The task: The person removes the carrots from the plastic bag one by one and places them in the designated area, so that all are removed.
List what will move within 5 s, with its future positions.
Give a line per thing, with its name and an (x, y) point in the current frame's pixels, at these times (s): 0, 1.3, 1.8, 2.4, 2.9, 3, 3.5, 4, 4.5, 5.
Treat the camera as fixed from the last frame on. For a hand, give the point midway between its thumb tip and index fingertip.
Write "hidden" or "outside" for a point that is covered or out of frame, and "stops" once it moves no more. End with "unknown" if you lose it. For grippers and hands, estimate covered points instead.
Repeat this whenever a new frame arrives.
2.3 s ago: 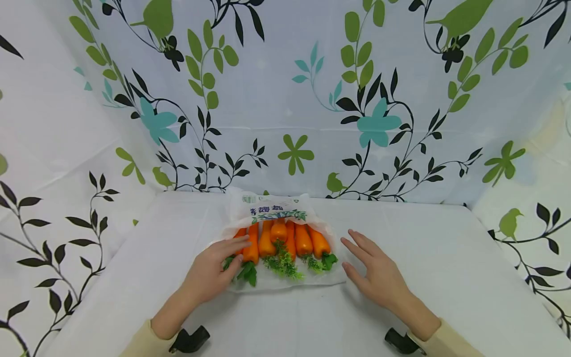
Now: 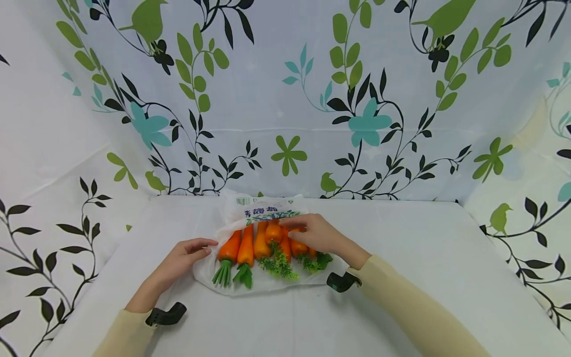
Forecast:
orange carrot with feathery leaves: (273, 232) (273, 232) (273, 231) (277, 229) (281, 229) (282, 229) (291, 231) (309, 230) (332, 223) (347, 226)
right hand: (281, 229) (259, 235) (262, 235) (265, 234) (271, 234) (273, 234) (285, 238) (306, 235) (328, 228) (343, 229)

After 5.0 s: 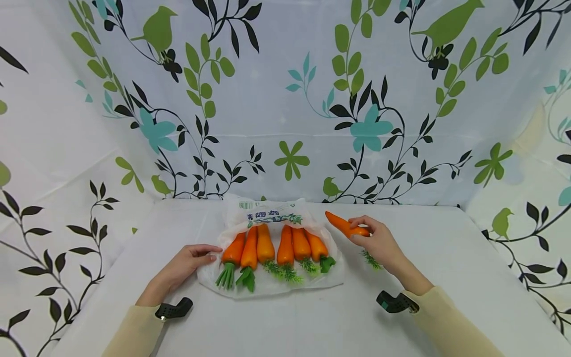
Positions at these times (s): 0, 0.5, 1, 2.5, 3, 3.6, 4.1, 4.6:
right hand: (345, 232) (346, 240) (341, 245) (345, 239) (337, 235) (304, 239) (287, 245) (274, 250)

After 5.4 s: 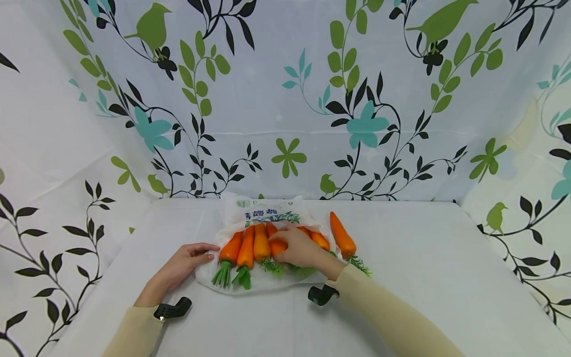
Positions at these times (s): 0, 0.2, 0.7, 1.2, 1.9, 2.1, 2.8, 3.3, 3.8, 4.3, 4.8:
orange carrot with feathery leaves: (277, 241) (276, 241) (281, 242) (289, 239) (303, 239) (309, 238) (334, 234) (352, 233) (362, 236) (359, 237) (357, 238)
right hand: (268, 249) (269, 247) (275, 242) (283, 239) (299, 239) (305, 238) (332, 235) (350, 231) (358, 235) (356, 239) (355, 240)

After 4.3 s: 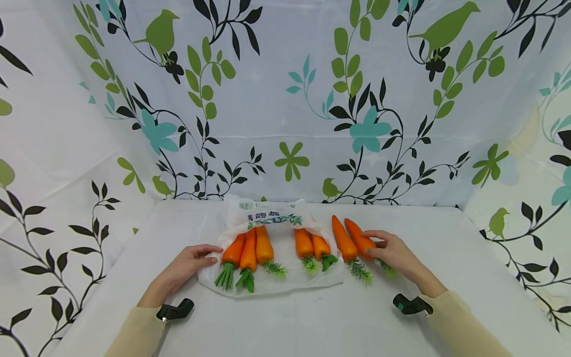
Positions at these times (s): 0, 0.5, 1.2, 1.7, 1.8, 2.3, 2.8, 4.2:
orange carrot with feathery leaves: (303, 242) (303, 242) (303, 242) (303, 242) (303, 242) (303, 242) (303, 244) (283, 246)
right hand: (358, 242) (357, 244) (358, 234) (341, 235) (336, 236) (311, 239) (297, 244) (276, 257)

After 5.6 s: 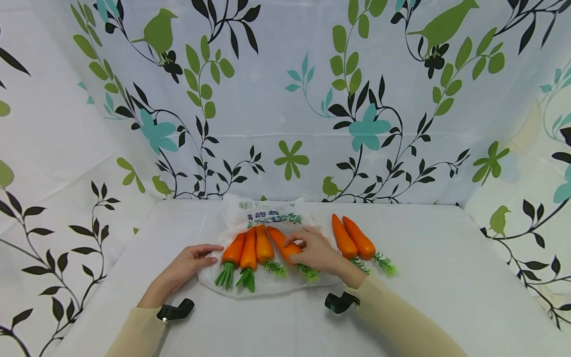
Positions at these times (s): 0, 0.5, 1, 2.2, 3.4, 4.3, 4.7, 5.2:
orange carrot with feathery leaves: (285, 245) (296, 246) (314, 249) (361, 250) (388, 243) (383, 242) stops
right hand: (283, 253) (295, 255) (314, 258) (360, 258) (386, 249) (380, 249) stops

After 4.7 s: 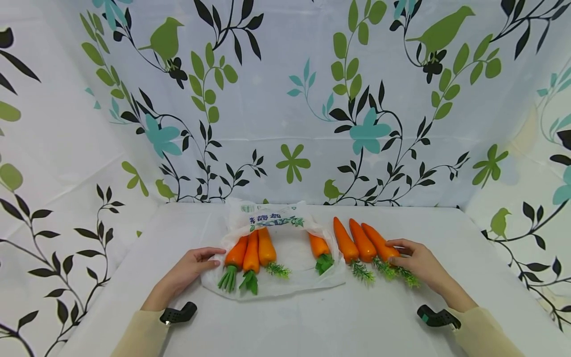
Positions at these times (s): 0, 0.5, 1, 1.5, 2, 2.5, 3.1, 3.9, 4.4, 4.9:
orange carrot with broad leaves: (319, 245) (319, 245) (319, 245) (319, 245) (319, 245) (319, 245) (317, 245) (301, 246) (293, 247) (290, 248)
right hand: (380, 251) (382, 248) (382, 244) (366, 247) (336, 254) (310, 249) (304, 251) (292, 250) (286, 251) (285, 253)

